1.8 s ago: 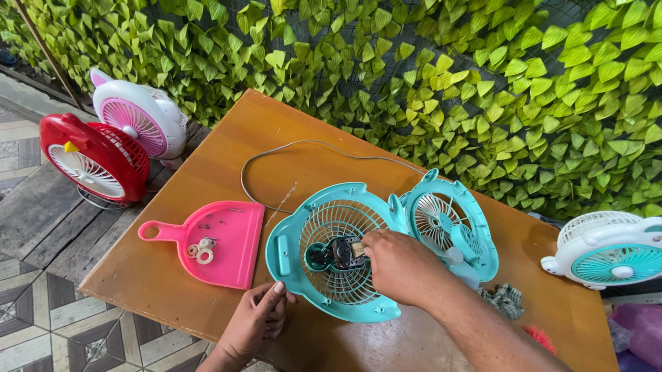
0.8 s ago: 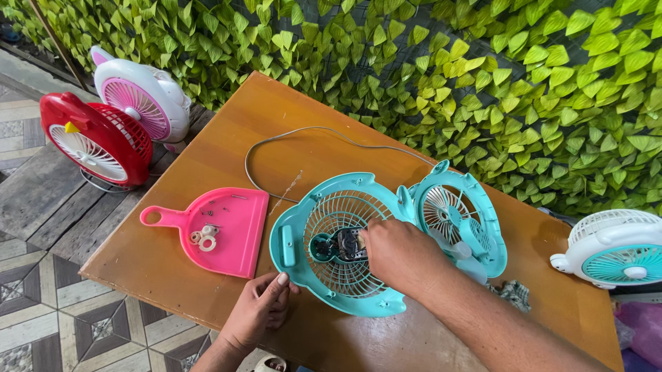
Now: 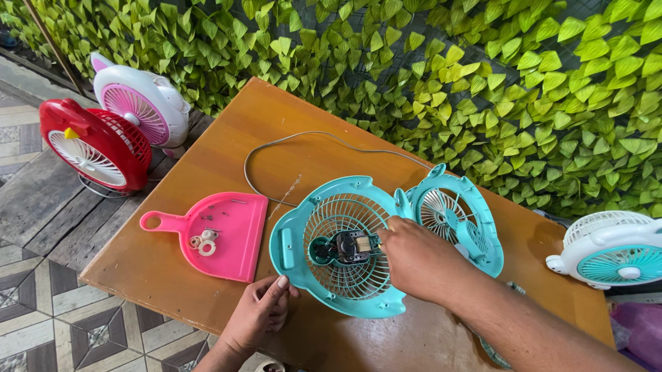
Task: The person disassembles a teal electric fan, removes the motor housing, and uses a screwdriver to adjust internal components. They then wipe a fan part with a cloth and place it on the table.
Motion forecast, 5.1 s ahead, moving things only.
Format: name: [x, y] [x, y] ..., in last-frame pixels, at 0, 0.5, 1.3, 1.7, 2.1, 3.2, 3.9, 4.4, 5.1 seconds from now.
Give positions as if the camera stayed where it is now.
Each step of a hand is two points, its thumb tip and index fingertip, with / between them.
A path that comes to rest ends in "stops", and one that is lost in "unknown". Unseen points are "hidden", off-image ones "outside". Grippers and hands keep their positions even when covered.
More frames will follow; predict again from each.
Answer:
teal fan housing with motor: [341, 248] [342, 248] [341, 246] [339, 246] [339, 246] [339, 246] [342, 246] [340, 245] [327, 246]
left hand: [282, 278]/[291, 296] [282, 280]/[292, 297] [282, 278]/[293, 296] [281, 278]/[291, 296] [281, 278]/[291, 296] [280, 276]/[291, 295] [282, 278]/[281, 296] [289, 244]/[273, 276] [269, 264]/[256, 299]
right hand: [393, 253]/[384, 234] [384, 257]/[387, 242] [376, 250]/[391, 255] [380, 246]/[389, 249] [378, 245]/[390, 253] [378, 247]/[393, 256] [371, 244]/[394, 262] [392, 265]/[388, 259] [379, 234]/[400, 257]

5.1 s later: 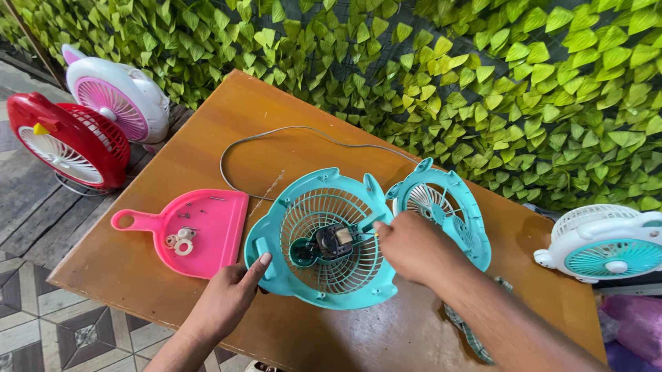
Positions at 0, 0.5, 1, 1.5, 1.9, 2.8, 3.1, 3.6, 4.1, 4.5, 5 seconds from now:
teal fan housing with motor: [326, 240] [342, 245] [342, 245] [342, 245] [342, 245] [330, 241] [332, 239] stops
yellow and black screwdriver: hidden [461, 286] [418, 310] [416, 310] [413, 310] [407, 225] [376, 208] [368, 206] hidden hidden hidden
left hand: [265, 259]/[251, 295] [299, 224]/[303, 219] [340, 224]/[345, 219] [344, 227]/[341, 223] [345, 233]/[343, 229] [240, 275]/[256, 294] [252, 274]/[265, 295] [254, 274]/[265, 295] [256, 274]/[267, 288] [259, 278]/[271, 276] [262, 279]/[271, 274]
right hand: [380, 228]/[401, 252] [474, 294]/[453, 299] [431, 321]/[414, 325] [428, 321]/[411, 324] [425, 322]/[410, 324] [402, 225]/[405, 225] [366, 210]/[375, 205] [357, 209]/[366, 204] [350, 214]/[360, 205] [344, 204]/[359, 201] [344, 205]/[357, 202]

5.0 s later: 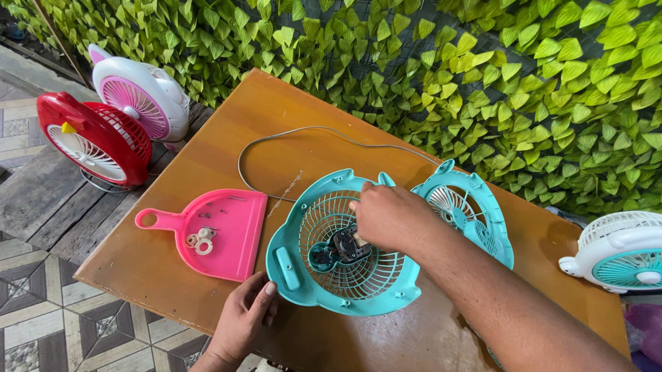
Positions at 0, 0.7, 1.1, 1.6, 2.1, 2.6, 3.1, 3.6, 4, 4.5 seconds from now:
left hand: [273, 285]/[281, 281] [276, 284]/[282, 283] [276, 283]/[281, 283] [281, 288]/[282, 285] [277, 284]/[282, 272] [298, 266]/[288, 257] stops
right hand: [355, 212]/[368, 209] [351, 211]/[370, 219] [360, 205]/[373, 214] [359, 211]/[372, 206] [356, 206]/[365, 198] [354, 219]/[360, 196] [350, 214]/[365, 205] [354, 214]/[355, 194] [360, 220]/[362, 206] [364, 228]/[357, 211]

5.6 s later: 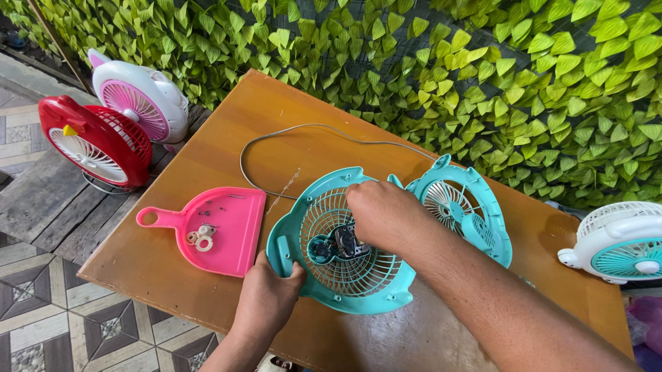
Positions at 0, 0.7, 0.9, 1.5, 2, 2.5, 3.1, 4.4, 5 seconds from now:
yellow and black screwdriver: hidden hidden [404, 231] [389, 240] [386, 242] hidden hidden [378, 213] [406, 279]
left hand: [301, 263]/[286, 260] [304, 265]/[288, 264] [302, 263]/[285, 265] [303, 265]/[289, 272] [305, 266]/[290, 273] [304, 266]/[289, 272] stops
right hand: [368, 218]/[363, 207] [378, 198]/[387, 209] [399, 233]/[401, 231] [390, 247]/[393, 245] [390, 247]/[394, 244] [378, 242]/[390, 248] [385, 247]/[380, 213] [376, 219]/[375, 218] [356, 215]/[369, 225]

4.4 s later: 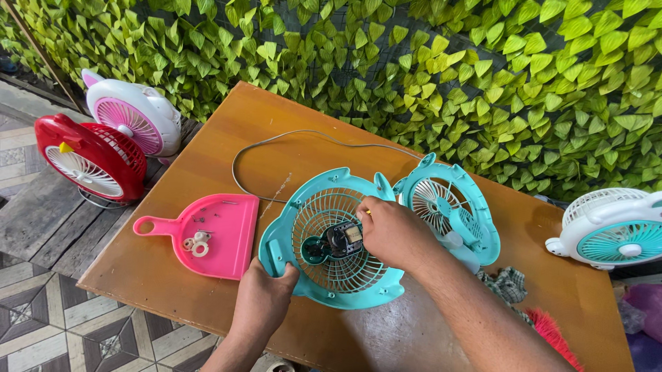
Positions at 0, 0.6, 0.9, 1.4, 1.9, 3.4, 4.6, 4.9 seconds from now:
teal fan housing with motor: [335, 239] [338, 240] [336, 241] [344, 240] [328, 240] [341, 197] stops
yellow and black screwdriver: [366, 212] [398, 276] [411, 303] [431, 342] [436, 336] stops
translucent fan blade: [455, 246] [455, 246] [455, 246] [455, 246] [455, 246] [450, 257] [430, 279] [438, 244]
teal slotted motor cover: [462, 222] [462, 222] [462, 222] [462, 222] [462, 222] [462, 222] [464, 239] [469, 233]
left hand: [294, 265]/[285, 271] [296, 265]/[281, 271] [294, 265]/[283, 271] [283, 264]/[283, 273] [258, 246]/[270, 268] [299, 330]/[308, 336] [386, 283]/[389, 287] [407, 255]/[409, 258]
right hand: [364, 217]/[364, 217] [346, 215]/[358, 224] [359, 205]/[373, 222] [436, 354]/[444, 343] [437, 349]/[448, 342] [458, 274]/[458, 276] [470, 263]/[478, 252] [467, 251]/[487, 230]

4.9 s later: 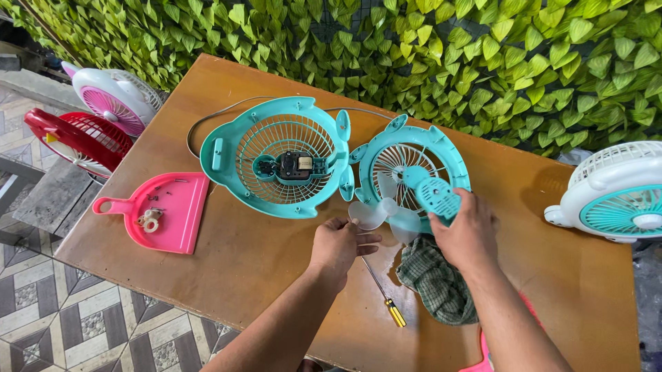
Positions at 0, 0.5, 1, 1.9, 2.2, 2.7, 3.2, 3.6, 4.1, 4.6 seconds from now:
teal slotted motor cover: [435, 195] [358, 281] [264, 285] [262, 272] [261, 283] [259, 302] [268, 274] [268, 268] [264, 253] [263, 267]
green checked cloth: [438, 282] [438, 282] [452, 281] [291, 302] [260, 259] [256, 276] [293, 272] [281, 265] [288, 216] [264, 254]
left hand: [354, 221]/[361, 224] [364, 272]/[367, 269] [247, 260]/[274, 270] [263, 302]/[243, 261] [255, 291]/[245, 256] [263, 307]/[248, 262] [271, 301]/[253, 258] [274, 294]/[255, 252] [279, 273]/[256, 233] [272, 274]/[258, 239]
right hand: [432, 216]/[456, 191] [351, 317]/[385, 282] [446, 297]/[463, 285] [327, 314]/[334, 285] [246, 293]/[255, 256] [272, 296]/[264, 274] [294, 279]/[299, 259] [292, 225]/[292, 239] [307, 172]/[298, 176] [266, 261]/[272, 246]

